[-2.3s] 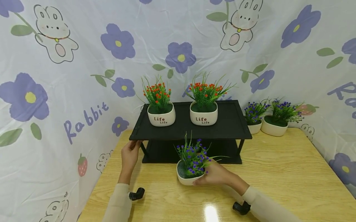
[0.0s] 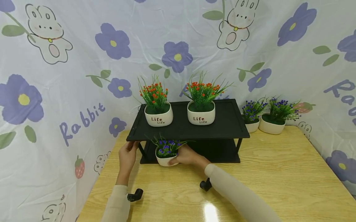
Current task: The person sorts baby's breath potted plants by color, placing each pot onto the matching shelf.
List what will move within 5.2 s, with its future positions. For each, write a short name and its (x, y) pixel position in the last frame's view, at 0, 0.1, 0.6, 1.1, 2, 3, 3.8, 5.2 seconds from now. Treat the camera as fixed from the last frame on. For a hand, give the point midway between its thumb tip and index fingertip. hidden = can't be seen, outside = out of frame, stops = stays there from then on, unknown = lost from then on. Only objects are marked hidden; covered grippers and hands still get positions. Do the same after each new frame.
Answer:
white pot with purple flowers: (167, 154) (167, 153) (167, 150) (169, 148) (170, 146) stops
right hand: (163, 150) (163, 149) (165, 145) (167, 141) (167, 138) (186, 141) (209, 150) (253, 124)

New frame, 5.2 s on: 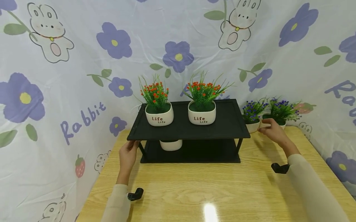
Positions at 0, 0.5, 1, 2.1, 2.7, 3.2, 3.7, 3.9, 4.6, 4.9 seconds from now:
white pot with purple flowers: (251, 119) (251, 119) (251, 122) (253, 126) (253, 127) (254, 127) (258, 130) (260, 131) (266, 141) (266, 145)
right hand: (253, 124) (251, 121) (248, 128) (247, 127) (247, 128) (249, 128) (255, 130) (258, 132) (261, 142) (260, 147)

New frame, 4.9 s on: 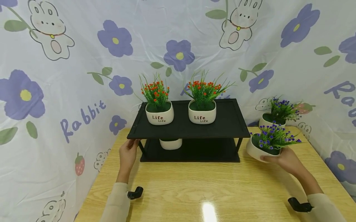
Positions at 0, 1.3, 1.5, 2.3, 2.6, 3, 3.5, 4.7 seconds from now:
white pot with purple flowers: (266, 145) (230, 162) (223, 163) (203, 163) (201, 159) (201, 154) (201, 147) (192, 143)
right hand: (260, 146) (223, 165) (220, 171) (198, 163) (198, 160) (197, 152) (199, 139) (188, 136)

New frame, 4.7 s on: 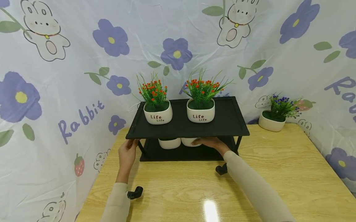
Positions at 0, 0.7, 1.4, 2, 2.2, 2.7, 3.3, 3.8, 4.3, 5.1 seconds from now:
right hand: (187, 135) (184, 136) (185, 135) (195, 135) (199, 133) (207, 141) (225, 150) (250, 142) (270, 127) (277, 123)

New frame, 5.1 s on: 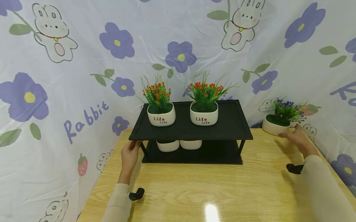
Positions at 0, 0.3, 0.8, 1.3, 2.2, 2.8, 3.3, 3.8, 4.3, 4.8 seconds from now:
white pot with purple flowers: (278, 121) (276, 121) (268, 122) (268, 122) (269, 126) (274, 127) (274, 131) (273, 135) (270, 144) (260, 153)
right hand: (281, 127) (279, 127) (268, 127) (263, 124) (264, 126) (270, 129) (272, 132) (269, 135) (267, 141) (256, 152)

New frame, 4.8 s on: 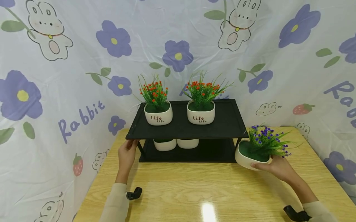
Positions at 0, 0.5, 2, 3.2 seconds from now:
white pot with purple flowers: (255, 152) (237, 161) (216, 152) (212, 144)
right hand: (252, 150) (234, 159) (214, 146) (209, 136)

